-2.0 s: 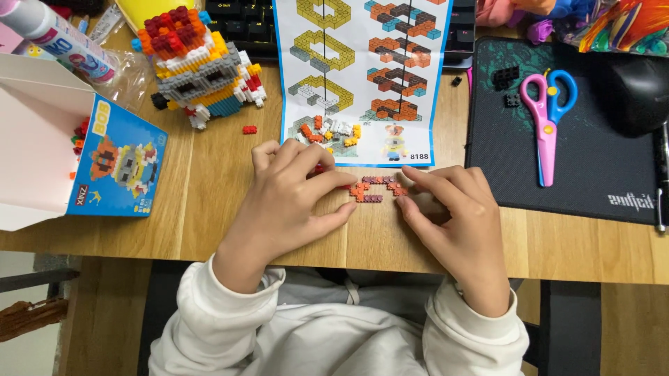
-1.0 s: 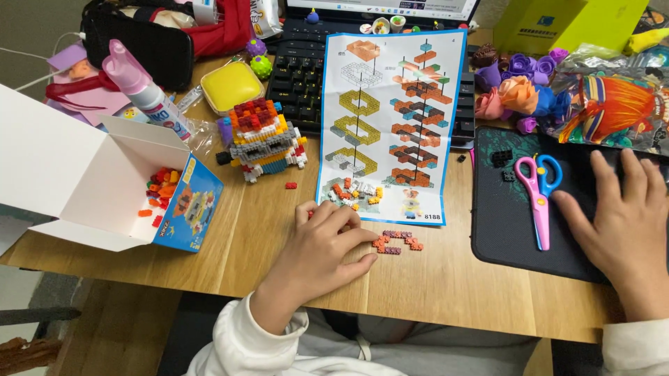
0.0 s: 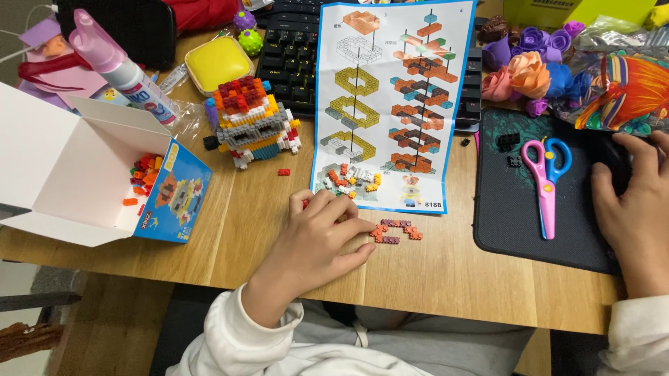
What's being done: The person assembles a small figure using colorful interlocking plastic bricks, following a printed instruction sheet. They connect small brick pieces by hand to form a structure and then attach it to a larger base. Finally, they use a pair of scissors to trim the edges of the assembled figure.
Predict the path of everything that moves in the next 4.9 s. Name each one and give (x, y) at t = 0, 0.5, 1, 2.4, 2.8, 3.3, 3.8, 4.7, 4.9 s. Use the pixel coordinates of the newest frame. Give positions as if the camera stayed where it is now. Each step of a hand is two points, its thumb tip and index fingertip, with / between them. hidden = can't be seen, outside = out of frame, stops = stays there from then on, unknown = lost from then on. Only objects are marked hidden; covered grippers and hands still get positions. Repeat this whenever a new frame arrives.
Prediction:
black computer mouse: (613, 159) (617, 156) (622, 158) (607, 176) stops
left hand: (372, 243)/(367, 232) (373, 240)/(370, 229) (374, 241)/(370, 230) (374, 238)/(371, 226) (348, 243)/(336, 220) (325, 240)/(319, 217) (325, 238)/(321, 219) (387, 242)/(389, 237) (388, 239)/(388, 235)
right hand: (600, 167)/(619, 136) (604, 164)/(622, 135) (606, 166)/(626, 138) (431, 241)/(432, 226) (421, 230)/(420, 221) (335, 217)/(336, 211) (336, 213)/(340, 206) (427, 245)/(428, 239) (411, 237)/(411, 226)

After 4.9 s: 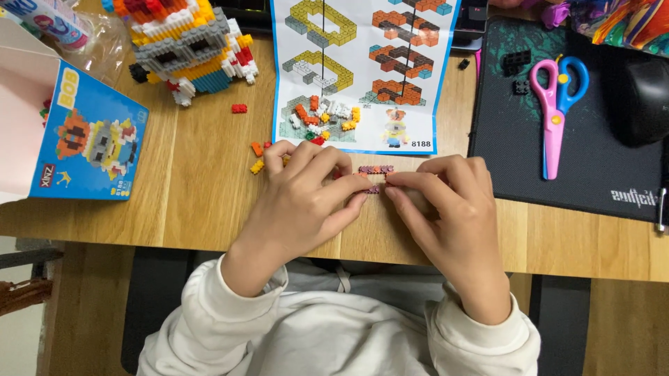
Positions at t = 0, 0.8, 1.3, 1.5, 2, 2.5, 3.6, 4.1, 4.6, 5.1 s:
left hand: (365, 191)/(364, 186) (361, 186)/(360, 183) (362, 189)/(361, 185) (362, 189)/(356, 193) (365, 189)/(360, 191) (365, 190)/(361, 191) (361, 185)/(369, 187) (362, 188)/(370, 186) (355, 183)/(357, 172) (350, 191)/(352, 159)
right hand: (391, 188)/(392, 175) (386, 190)/(385, 180) (385, 189)/(384, 177) (385, 189)/(384, 179) (385, 181)/(399, 200) (384, 189)/(382, 182) (386, 187)/(389, 177) (386, 187)/(389, 177) (414, 171)/(413, 169) (385, 207)/(379, 203)

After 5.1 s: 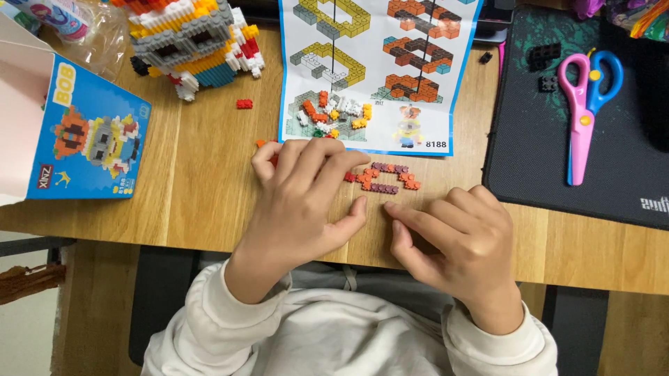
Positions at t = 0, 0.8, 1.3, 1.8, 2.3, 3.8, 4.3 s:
blue cardboard brick box: (57, 125) (57, 125) (57, 125) (28, 117) outside (78, 188) (53, 138)
left hand: (360, 196)/(363, 163) (300, 188)/(304, 157) (95, 227)/outside (124, 156)/outside (140, 215)/outside (202, 229)/outside (167, 188)/outside
right hand: (397, 214)/(390, 209) (411, 205)/(403, 211) (417, 210)/(409, 215) (493, 235)/(461, 231) (479, 237)/(450, 234) (142, 146)/(144, 146) (439, 183)/(449, 182)

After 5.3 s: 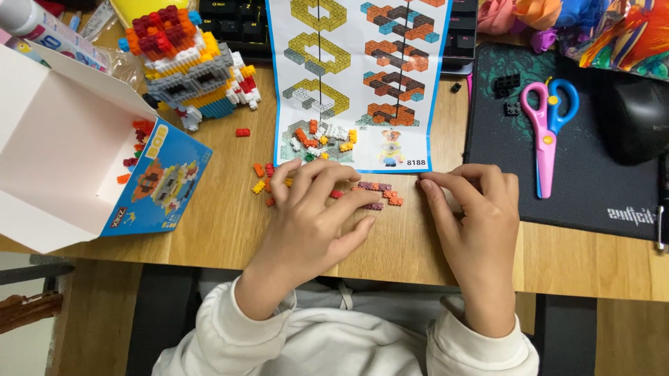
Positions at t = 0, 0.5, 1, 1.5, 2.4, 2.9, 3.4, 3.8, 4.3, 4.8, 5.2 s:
small purple brick: (420, 178) (417, 183) (419, 186) (416, 188) (387, 205) (386, 208) (390, 206) (390, 205) (388, 205) stops
left hand: (370, 213)/(375, 203) (366, 212)/(372, 202) (368, 212)/(374, 204) (367, 210)/(373, 202) (367, 206)/(368, 206) (365, 207)/(366, 205) (367, 207)/(370, 206) (368, 210)/(371, 206) (366, 208)/(371, 204) (350, 210)/(363, 205) (110, 260)/outside
right hand: (428, 182)/(426, 173) (419, 190)/(425, 175) (424, 191)/(426, 180) (419, 190)/(422, 183) (391, 207)/(391, 196) (388, 206)/(393, 198) (392, 204)/(397, 202) (389, 200)/(398, 201) (388, 199)/(386, 199) (377, 215)/(382, 207) (400, 199)/(383, 192)

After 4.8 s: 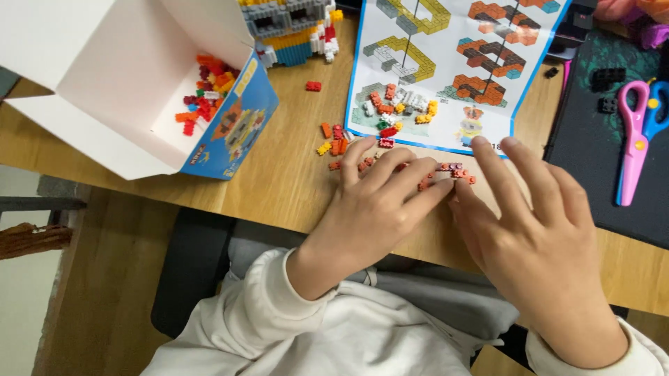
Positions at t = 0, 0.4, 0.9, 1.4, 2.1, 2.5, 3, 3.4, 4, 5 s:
orange and purple brick ring: (446, 175) (445, 168) (445, 168) (445, 168) (455, 194) (457, 198) stops
small purple brick: (459, 183) (458, 181) (458, 181) (458, 181) (476, 192) (474, 193) hidden hidden hidden hidden
small orange brick: hidden (362, 165) (361, 166) (495, 190) (488, 191) (478, 191) stops
left hand: (429, 185)/(445, 182) (182, 198)/outside (275, 240)/(95, 237) (438, 216)/(453, 192) (467, 208)/(482, 172) (458, 216)/(479, 183) (456, 216)/(472, 183) (457, 214)/(471, 183) (457, 211)/(469, 203) (457, 211)/(469, 201)
right hand: (454, 195)/(462, 188) (486, 181)/(473, 171) (367, 158)/(367, 159) (502, 194)/(501, 184) (495, 195)/(501, 185) (485, 195)/(490, 183) (483, 192)/(489, 182) (486, 191)/(489, 182) (489, 190)/(492, 179) (488, 186)/(492, 176)

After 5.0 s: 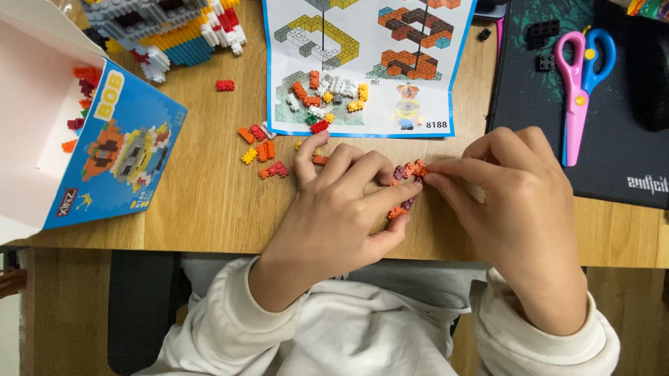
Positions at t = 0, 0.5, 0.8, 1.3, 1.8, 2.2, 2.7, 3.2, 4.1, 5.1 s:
orange and purple brick ring: (403, 188) (404, 188) (405, 189) (404, 188) (403, 189) (402, 191) (404, 192) (401, 169) (406, 155) (409, 159)
left hand: (402, 205)/(412, 193) (404, 205)/(415, 191) (407, 207)/(417, 190) (407, 209)/(415, 194) (405, 212)/(415, 198) (403, 210)/(413, 197) (410, 213)/(413, 190) (373, 179)/(409, 155) (398, 170)/(401, 139) (399, 180)/(396, 143)
right hand: (432, 170)/(434, 160) (433, 169)/(435, 159) (432, 168)/(434, 157) (456, 170)/(461, 194) (439, 144)/(443, 147) (429, 175)/(443, 178) (427, 174)/(429, 158) (426, 179)/(425, 157) (414, 174)/(427, 136) (421, 177)/(437, 139)

